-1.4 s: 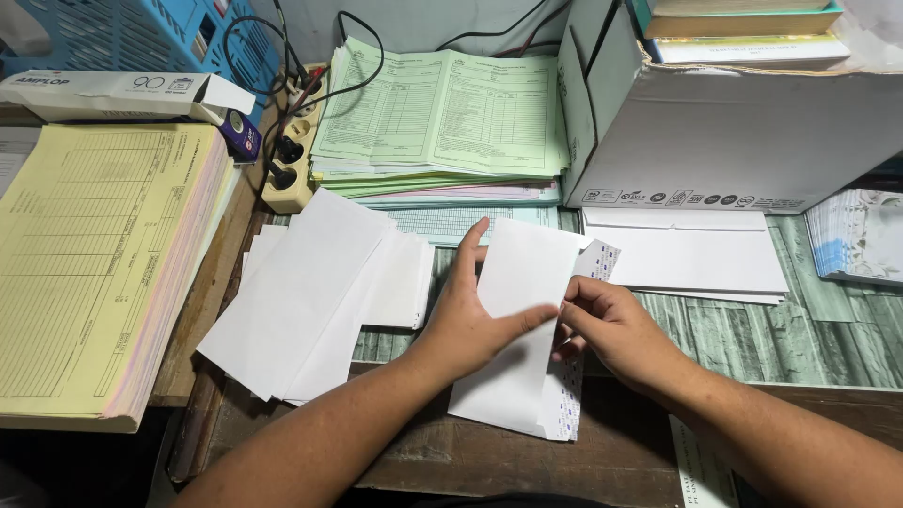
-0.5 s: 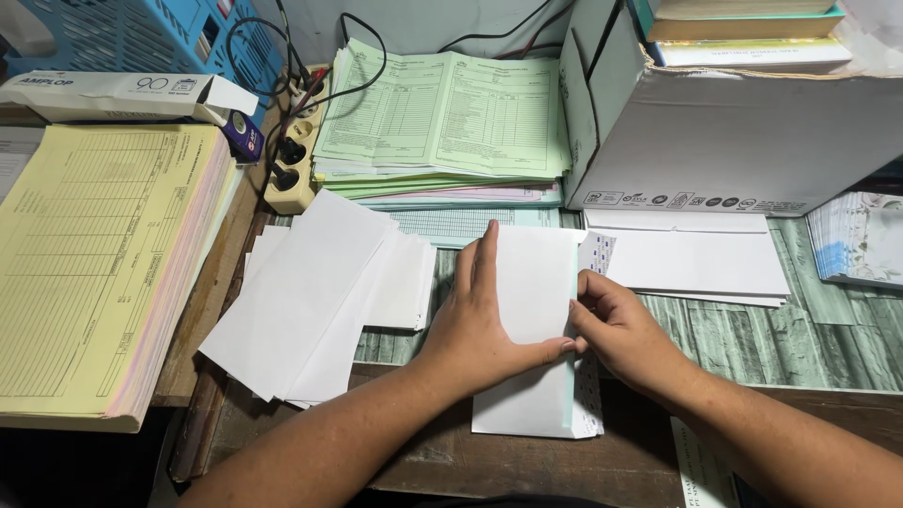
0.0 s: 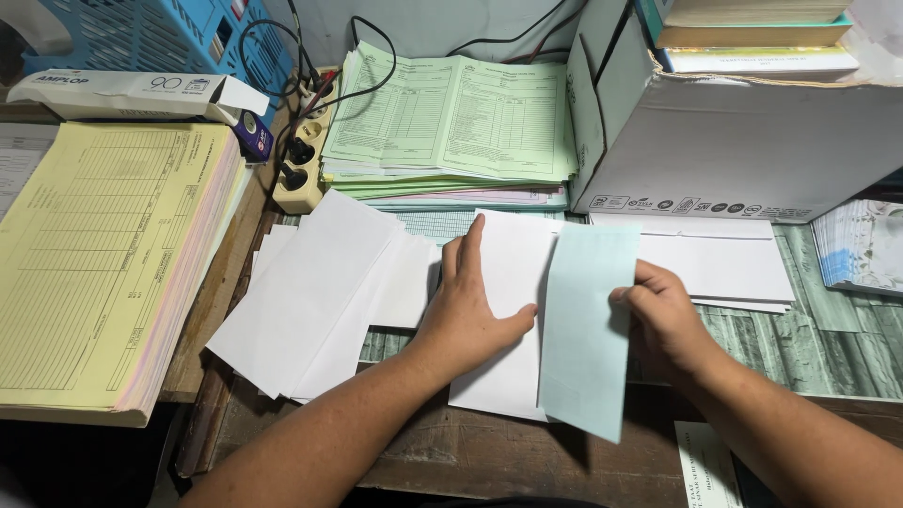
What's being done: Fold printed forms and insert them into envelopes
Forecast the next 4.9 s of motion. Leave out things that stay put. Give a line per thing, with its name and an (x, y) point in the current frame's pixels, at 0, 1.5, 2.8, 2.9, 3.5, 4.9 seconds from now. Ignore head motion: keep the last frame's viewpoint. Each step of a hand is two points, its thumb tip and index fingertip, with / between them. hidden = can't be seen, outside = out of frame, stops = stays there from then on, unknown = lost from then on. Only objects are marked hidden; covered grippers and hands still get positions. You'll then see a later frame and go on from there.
white envelope: (508, 313) (673, 296) (685, 258) stops
light blue printed form: (588, 327) (506, 276) (522, 288) (520, 286) (546, 316) (566, 391)
left hand: (530, 318)/(479, 219) (484, 249)/(507, 239) (507, 274)/(524, 255) (508, 271)/(524, 251) (570, 348)/(529, 243) (555, 486)/(584, 402)
right hand: (614, 296)/(608, 291) (686, 258)/(679, 219) (577, 316)/(568, 263) (573, 308)/(570, 266) (552, 332)/(549, 326) (667, 403)/(651, 303)

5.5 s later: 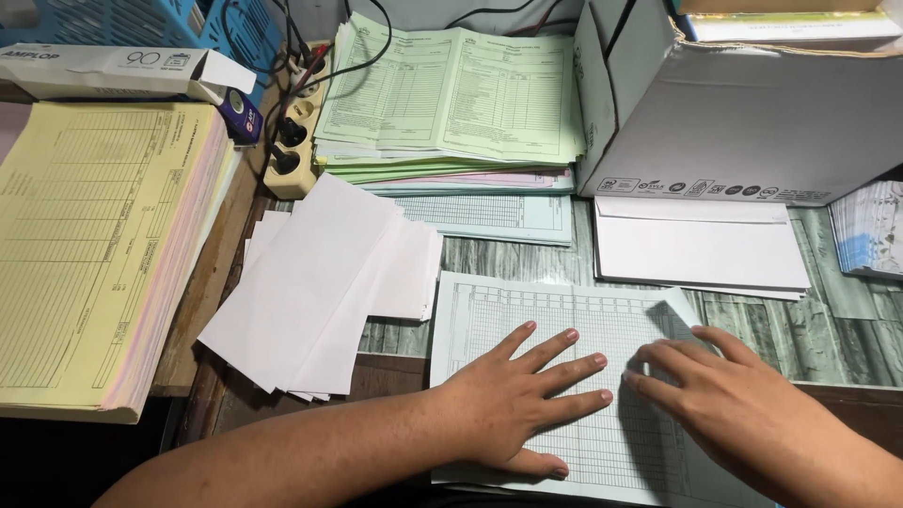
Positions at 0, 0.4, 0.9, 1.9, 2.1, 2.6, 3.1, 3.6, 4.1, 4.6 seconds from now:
light blue printed form: (586, 388) (589, 389) (579, 387) (592, 381) (585, 382) (585, 380) (571, 238) (453, 122) (452, 136) (446, 97)
left hand: (564, 475)/(607, 393) (564, 475)/(609, 388) (539, 480)/(575, 382) (562, 444)/(591, 370) (562, 467)/(572, 369) (542, 431)/(557, 375) (405, 253)/(465, 203) (330, 160)/(366, 117) (330, 204)/(339, 166) (366, 204)/(330, 164)
right hand: (688, 402)/(631, 378) (608, 389)/(615, 353) (595, 430)/(607, 328) (594, 467)/(607, 359) (598, 501)/(615, 369) (674, 482)/(640, 421) (736, 176)/(688, 137) (577, 148)/(554, 116) (505, 185)/(487, 172) (534, 151)/(511, 132)

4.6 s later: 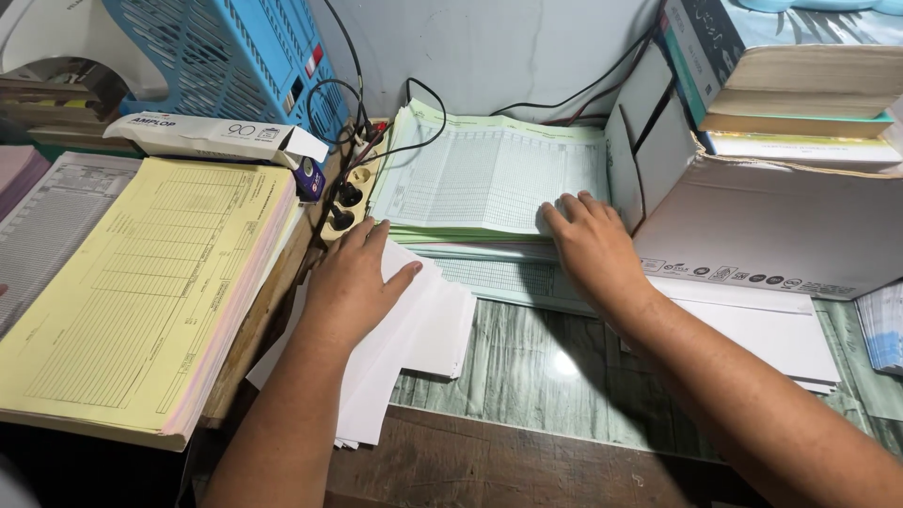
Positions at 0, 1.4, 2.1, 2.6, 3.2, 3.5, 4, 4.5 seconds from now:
white envelope: (356, 336) (441, 331) (548, 389) (560, 400) (570, 402) (568, 395) (573, 397) (576, 385)
left hand: (411, 266)/(383, 228) (410, 347)/(453, 234) (528, 332)/(535, 336) (600, 412)/(514, 279) (584, 402)/(519, 272) (584, 385)/(515, 271) (591, 394)/(523, 272) (522, 314)/(538, 315)
right hand: (565, 228)/(544, 210) (589, 445)/(556, 386) (593, 390)/(579, 362) (588, 384)/(589, 361) (605, 375)/(636, 328) (612, 368)/(633, 357) (595, 377)/(596, 380) (605, 376)/(609, 384)

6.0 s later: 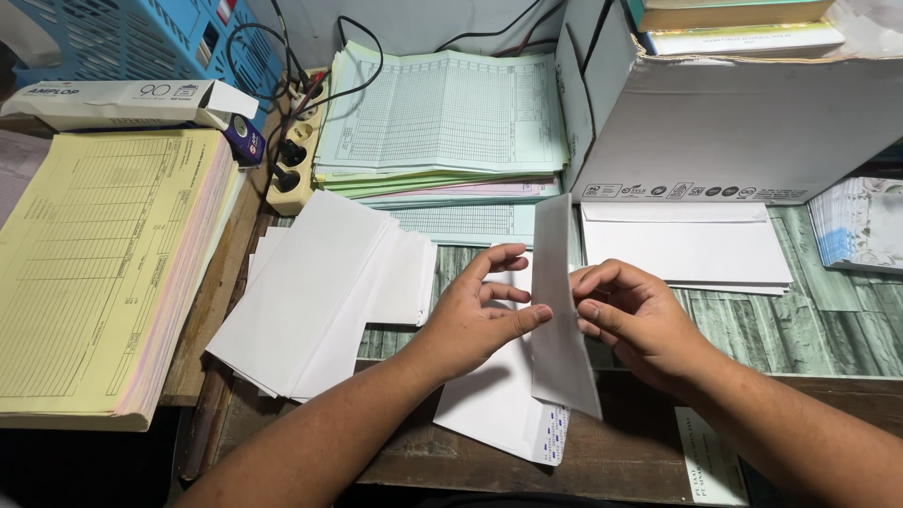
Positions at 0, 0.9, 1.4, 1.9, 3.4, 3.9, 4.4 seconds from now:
white envelope: (501, 374) (532, 370) (655, 288) (690, 254) (683, 244) stops
white printed form: (559, 306) (498, 280) (481, 267) (488, 272) (528, 292) (522, 314) (539, 309)
left hand: (547, 313)/(519, 252) (492, 258)/(501, 245) (472, 249)/(484, 228) (480, 253)/(492, 232) (527, 284)/(516, 271) (559, 309)/(525, 291) (558, 314)/(527, 303)
right hand: (580, 303)/(581, 291) (601, 344)/(572, 333) (703, 284)/(681, 236) (734, 222)/(713, 202) (582, 308)/(569, 261) (535, 373)/(530, 285) (534, 348)/(523, 288)

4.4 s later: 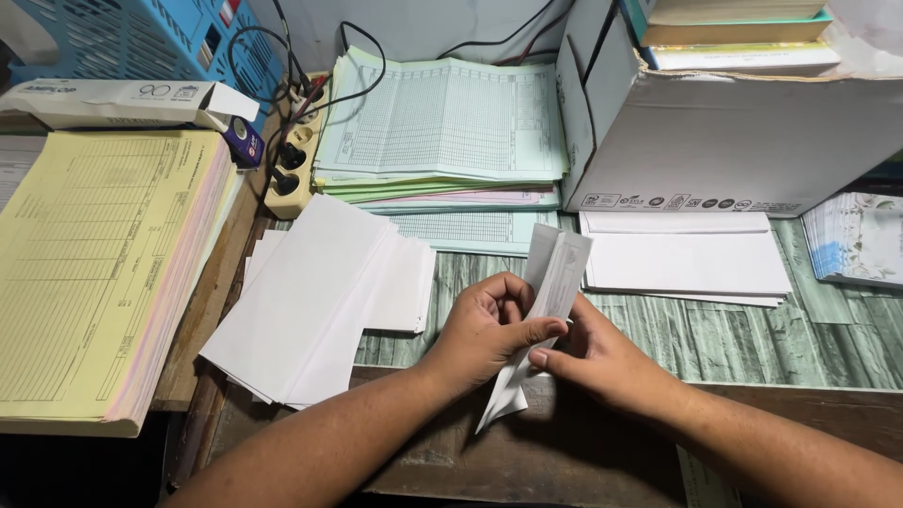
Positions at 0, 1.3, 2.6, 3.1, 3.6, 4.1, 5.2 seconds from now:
white printed form: (539, 317) (562, 260) (584, 398) (573, 403) stops
left hand: (559, 322)/(527, 311) (488, 271)/(468, 244) (586, 492)/(588, 374) (571, 495)/(576, 406) (564, 492)/(598, 391) (557, 496)/(590, 395) (584, 435)/(549, 310)
right hand: (534, 356)/(523, 296) (652, 260)/(665, 210) (681, 398)/(728, 365) (640, 417)/(571, 378) (660, 450)/(629, 371) (585, 453)/(593, 353) (609, 462)/(628, 360)

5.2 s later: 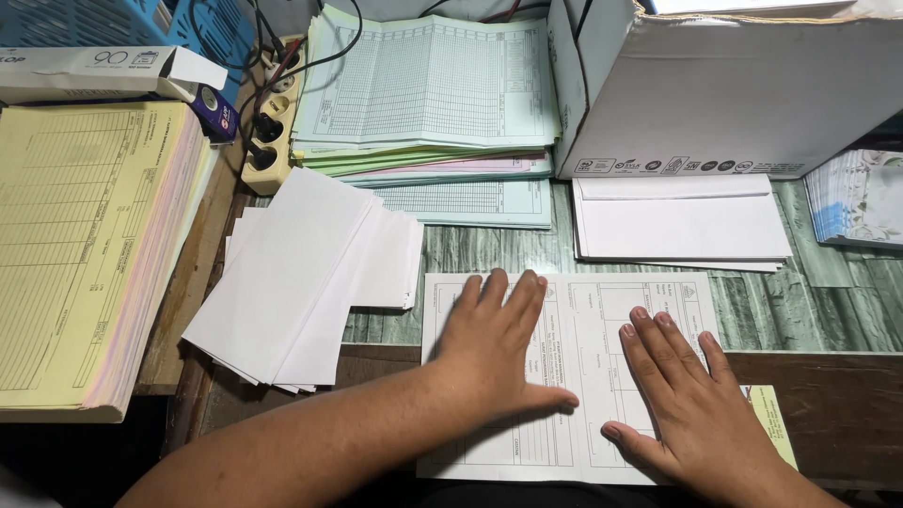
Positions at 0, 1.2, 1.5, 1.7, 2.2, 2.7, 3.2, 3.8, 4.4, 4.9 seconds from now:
white printed form: (571, 378) (567, 367) (569, 373) (575, 357) (578, 355) (589, 359) (587, 338) (448, 112) (416, 108) (416, 82)
left hand: (580, 404)/(544, 280) (538, 450)/(495, 327) (561, 402)/(506, 299) (589, 419)/(584, 304) (517, 424)/(468, 310) (533, 455)/(534, 414) (468, 388)/(472, 329) (273, 144)/(324, 124) (349, 164)/(353, 123) (360, 242)/(311, 172)
right hand: (606, 430)/(624, 329) (594, 432)/(629, 321) (610, 377)/(653, 285) (563, 386)/(580, 299) (633, 398)/(675, 315) (672, 486)/(636, 412) (776, 352)/(729, 304) (618, 100)/(597, 108) (519, 148)/(513, 152) (497, 168)/(473, 132)

